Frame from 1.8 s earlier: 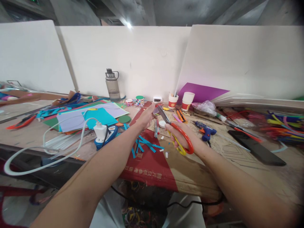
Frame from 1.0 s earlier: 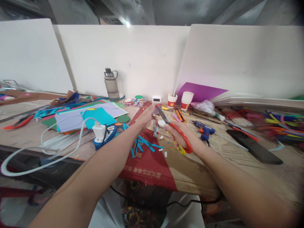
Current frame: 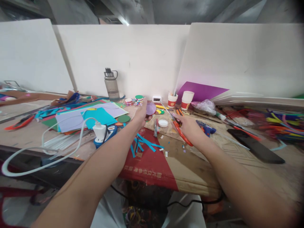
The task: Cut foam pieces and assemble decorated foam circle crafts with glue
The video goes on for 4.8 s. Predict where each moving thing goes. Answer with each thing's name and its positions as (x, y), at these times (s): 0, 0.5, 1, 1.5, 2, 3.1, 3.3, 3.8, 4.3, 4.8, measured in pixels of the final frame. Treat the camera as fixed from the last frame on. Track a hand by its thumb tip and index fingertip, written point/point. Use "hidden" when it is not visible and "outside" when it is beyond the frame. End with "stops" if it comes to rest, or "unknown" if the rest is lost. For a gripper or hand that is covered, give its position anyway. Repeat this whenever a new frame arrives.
left hand: (146, 96)/(154, 106) (150, 97)/(156, 110) (152, 97)/(158, 110) (153, 96)/(157, 112) (152, 97)/(157, 111) (153, 102)/(154, 112) stops

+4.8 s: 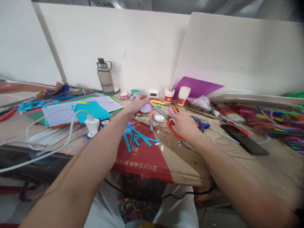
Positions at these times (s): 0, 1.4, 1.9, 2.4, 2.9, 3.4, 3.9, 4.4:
red and yellow handled scissors: (169, 120) (176, 118) (178, 117) (180, 115) (182, 114) (178, 115) (174, 124) (180, 129)
purple foam circle: (146, 108) (156, 109) (156, 105) (157, 103) (164, 105) (156, 99) (156, 101) hidden
left hand: (151, 96)/(149, 108) (157, 102)/(163, 102) (154, 98)/(161, 101) (153, 98)/(159, 98) (162, 104)/(165, 98) (158, 104)/(157, 91) (158, 105)/(158, 94) (171, 111)/(169, 93)
right hand: (172, 122)/(168, 114) (165, 118)/(165, 117) (165, 116)/(166, 116) (163, 114)/(170, 116) (166, 113)/(170, 115) (165, 115)/(167, 117) (172, 123)/(174, 119) (179, 104)/(170, 109)

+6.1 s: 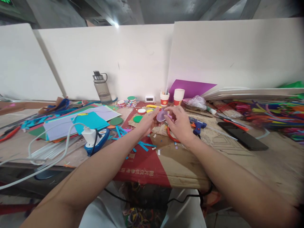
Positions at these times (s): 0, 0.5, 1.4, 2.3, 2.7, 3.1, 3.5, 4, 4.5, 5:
green-topped round cap: hidden hidden hidden (154, 111) (154, 116) (161, 129) stops
left hand: (161, 106)/(163, 114) (162, 108)/(163, 114) (162, 110)/(165, 114) (152, 103)/(157, 109) (153, 105)/(159, 115) (161, 123)/(164, 126) (148, 112)/(148, 116) (142, 122)/(137, 119) (136, 112)/(135, 113) (138, 114)/(136, 117)
right hand: (166, 116)/(164, 112) (168, 116)/(163, 111) (167, 119)/(164, 115) (169, 116)/(166, 122) (165, 115)/(168, 116) (165, 116)/(168, 117) (168, 114)/(170, 115) stops

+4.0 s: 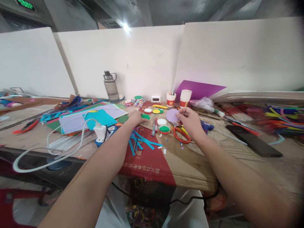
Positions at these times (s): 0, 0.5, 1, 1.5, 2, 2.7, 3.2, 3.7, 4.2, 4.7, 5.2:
green foam circle: (145, 117) (145, 114) (146, 119) (147, 120) (146, 113) (143, 110) (160, 108) (171, 108) stops
left hand: (148, 121)/(143, 117) (142, 111)/(142, 111) (144, 113)/(143, 116) (145, 121)/(145, 119) (146, 112)/(143, 112) (140, 109)/(141, 112) (159, 108)/(157, 110) (174, 115)/(171, 115) (173, 113)/(170, 116) stops

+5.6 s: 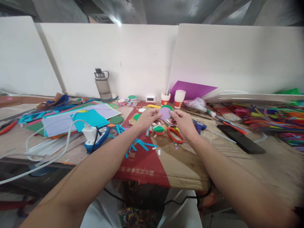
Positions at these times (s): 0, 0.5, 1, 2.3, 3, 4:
green foam circle: (168, 108) (174, 108) (173, 109) (168, 113) (166, 116) (155, 113)
left hand: (165, 115)/(165, 116) (160, 111)/(157, 110) (162, 111)/(158, 111) (164, 112)/(160, 113) (166, 114)/(165, 118) (155, 112)/(153, 113)
right hand: (169, 112)/(168, 116) (177, 107)/(176, 112) (176, 108)/(176, 111) (170, 112)/(169, 114) (170, 114)/(171, 111) unknown

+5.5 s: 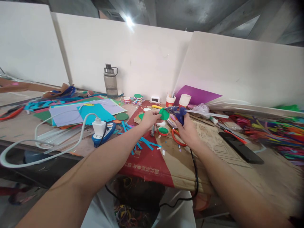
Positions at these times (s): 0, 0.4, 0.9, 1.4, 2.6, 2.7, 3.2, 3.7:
green foam circle: (164, 114) (162, 110) (163, 113) (162, 110) (164, 114) (164, 112) (161, 109) (161, 107)
left hand: (163, 115)/(165, 114) (161, 112)/(162, 111) (164, 116)/(165, 114) (163, 113)/(163, 111) (167, 117)/(167, 114) (167, 117)/(166, 114) (161, 113)/(161, 110) (161, 112)/(161, 109)

